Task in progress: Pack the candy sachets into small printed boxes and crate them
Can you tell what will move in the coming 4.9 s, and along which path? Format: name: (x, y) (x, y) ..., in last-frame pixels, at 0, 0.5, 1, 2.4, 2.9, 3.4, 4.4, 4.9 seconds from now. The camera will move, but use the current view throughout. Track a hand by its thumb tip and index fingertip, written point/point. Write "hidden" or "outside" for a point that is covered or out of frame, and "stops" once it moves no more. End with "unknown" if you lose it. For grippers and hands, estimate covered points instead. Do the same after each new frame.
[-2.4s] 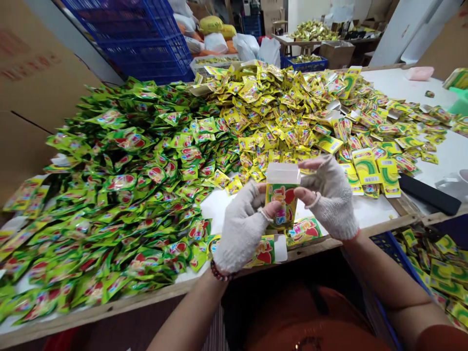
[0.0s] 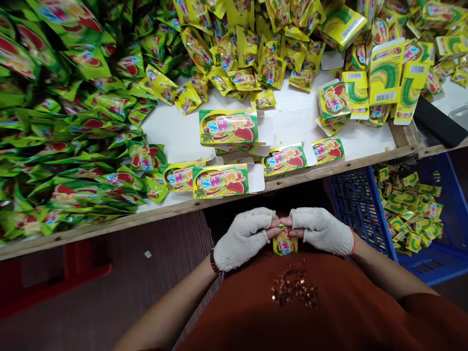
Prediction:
small printed candy box: (284, 240) outside hidden hidden hidden hidden hidden hidden
small printed candy box: (222, 181) (239, 180) (304, 198) (294, 226) (305, 218) hidden hidden hidden
small printed candy box: (229, 128) (229, 128) (229, 128) (229, 128) (229, 128) (243, 114) (289, 230) (292, 234)
left hand: (281, 230)/(280, 232) (229, 183)/(236, 160) unknown
right hand: (288, 235)/(275, 227) (354, 189)/(338, 203) (297, 222)/(305, 198) (297, 214)/(293, 216) (323, 206)/(320, 201) (340, 190)/(327, 189) (299, 213)/(290, 213) (303, 223)/(297, 224)

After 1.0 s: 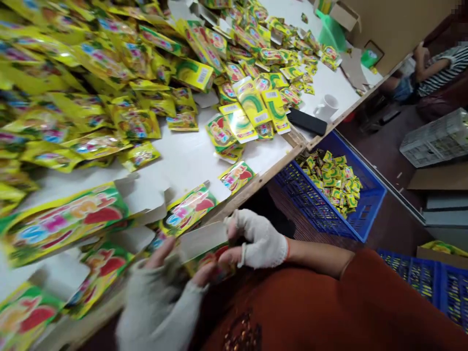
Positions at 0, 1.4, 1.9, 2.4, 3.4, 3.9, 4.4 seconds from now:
small printed candy box: (206, 252) (219, 281) (232, 261) hidden hidden hidden hidden
small printed candy box: (62, 222) (62, 222) (62, 222) (75, 201) (231, 278) (236, 280) (233, 286)
right hand: (218, 276)/(229, 237) (227, 259)/(228, 261) (253, 232)/(249, 227) (248, 217)/(245, 216) (231, 255)/(227, 258) (240, 262)/(235, 266) (235, 267)/(232, 270)

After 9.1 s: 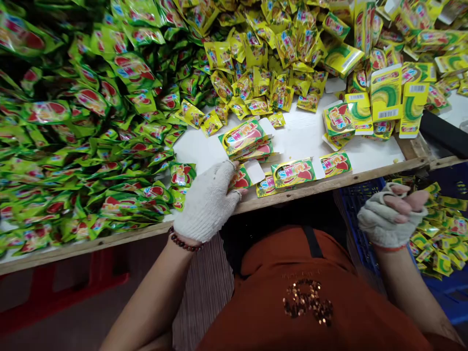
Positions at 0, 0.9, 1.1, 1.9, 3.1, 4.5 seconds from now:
small printed candy box: (240, 179) (245, 169) (245, 168) (300, 223) (299, 242) hidden
small printed candy box: (293, 173) (293, 173) (293, 173) (293, 173) (293, 173) (294, 236)
left hand: (241, 188)/(239, 171) (266, 187)/(247, 177) (258, 179)/(239, 161) (294, 224)/(288, 206) (293, 234)/(298, 228) (296, 231)/(289, 214)
right hand: (410, 192)/(384, 196) (288, 211)/(289, 202) (290, 208)/(288, 202) (310, 220)/(309, 208) (308, 240)/(298, 234) (305, 226)/(299, 219)

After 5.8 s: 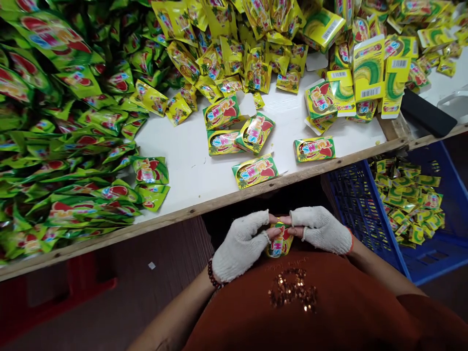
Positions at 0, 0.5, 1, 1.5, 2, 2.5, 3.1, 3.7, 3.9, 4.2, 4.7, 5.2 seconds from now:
small printed candy box: (279, 239) (455, 200) hidden hidden hidden hidden hidden hidden hidden hidden hidden hidden
small printed candy box: (254, 171) (266, 167) (256, 178) (282, 227) (282, 236) (284, 240) (283, 239) (283, 239) (289, 228) outside hidden hidden
small printed candy box: (314, 149) (314, 149) (314, 149) (314, 149) (314, 149) (314, 149) (314, 149) (314, 149) (314, 149) (324, 148) (290, 147) (271, 159)
left hand: (277, 226)/(279, 228) (268, 169)/(262, 160) (246, 190)/(230, 169) (273, 222)/(268, 212) (275, 225)/(268, 215) (277, 228)/(280, 221) (276, 216)/(271, 228) (277, 229)/(279, 235) (287, 204)/(287, 203) (313, 151)/(313, 146) (280, 150)/(280, 144) (261, 164)/(263, 146)
right hand: (286, 233)/(275, 224) (359, 191)/(328, 196) (288, 206)/(294, 177) (291, 221)/(284, 209) (289, 223)/(278, 213) (290, 229)/(281, 225) (289, 227)/(279, 221) (287, 233)/(276, 226) (305, 213)/(296, 207) (405, 184)/(360, 180) (314, 158)/(316, 152) (289, 153)/(278, 143)

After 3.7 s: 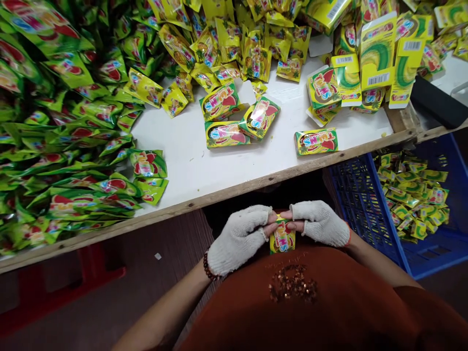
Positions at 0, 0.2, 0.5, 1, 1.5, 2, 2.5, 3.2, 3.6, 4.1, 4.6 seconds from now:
small printed candy box: (282, 234) (288, 223) outside hidden hidden hidden hidden hidden hidden hidden hidden
small printed candy box: (317, 141) (317, 141) (325, 141) (288, 140) (269, 152) (270, 156) (272, 157) outside hidden hidden hidden
small printed candy box: (260, 117) (260, 117) (260, 117) (260, 117) (260, 117) (260, 117) (260, 117) (257, 115) (271, 117) (266, 149) (267, 154)
left hand: (276, 225)/(279, 230) (286, 199)/(286, 198) (314, 144)/(314, 138) (279, 142)/(279, 137) (260, 158)/(261, 138) (261, 149)/(266, 145) (261, 161)/(270, 155) (264, 132)/(245, 112) (276, 130)/(263, 108) (255, 151)/(258, 137) (255, 143)/(252, 134)
right hand: (286, 228)/(275, 221) (305, 208)/(295, 201) (411, 178)/(363, 174) (315, 151)/(317, 144) (288, 146)/(276, 135) (280, 145)/(271, 141) (286, 153)/(272, 153) (442, 102)/(403, 105) (282, 129)/(295, 119) (278, 148)/(273, 126) (274, 135)/(269, 129)

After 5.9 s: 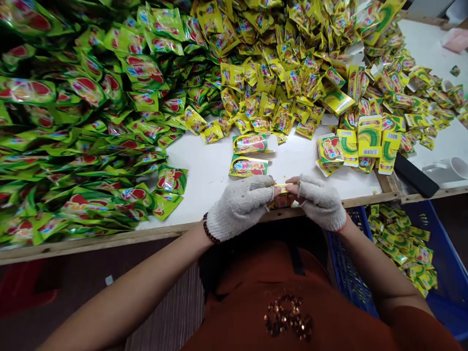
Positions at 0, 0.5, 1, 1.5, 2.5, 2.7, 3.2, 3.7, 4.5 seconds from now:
small printed candy box: (283, 195) (467, 237) hidden hidden hidden hidden hidden hidden hidden
small printed candy box: (249, 168) (257, 171) (272, 186) (270, 194) (274, 200) (276, 199) outside hidden hidden
small printed candy box: (250, 143) (250, 143) (250, 143) (250, 143) (250, 143) (250, 143) (262, 147) (272, 188) (274, 196)
left hand: (273, 198)/(284, 195) (259, 173)/(257, 160) (271, 181)/(269, 168) (266, 185)/(271, 182) (262, 203)/(279, 194) (264, 195)/(274, 186) (263, 146)/(259, 137) (265, 189)/(261, 175) (268, 181)/(267, 182)
right hand: (294, 196)/(280, 192) (413, 181)/(400, 178) (281, 180)/(294, 175) (279, 183)/(277, 183) (289, 198)/(274, 195) (289, 192)/(279, 188) (371, 178)/(356, 178) (279, 182)/(280, 173) (281, 180)/(278, 184)

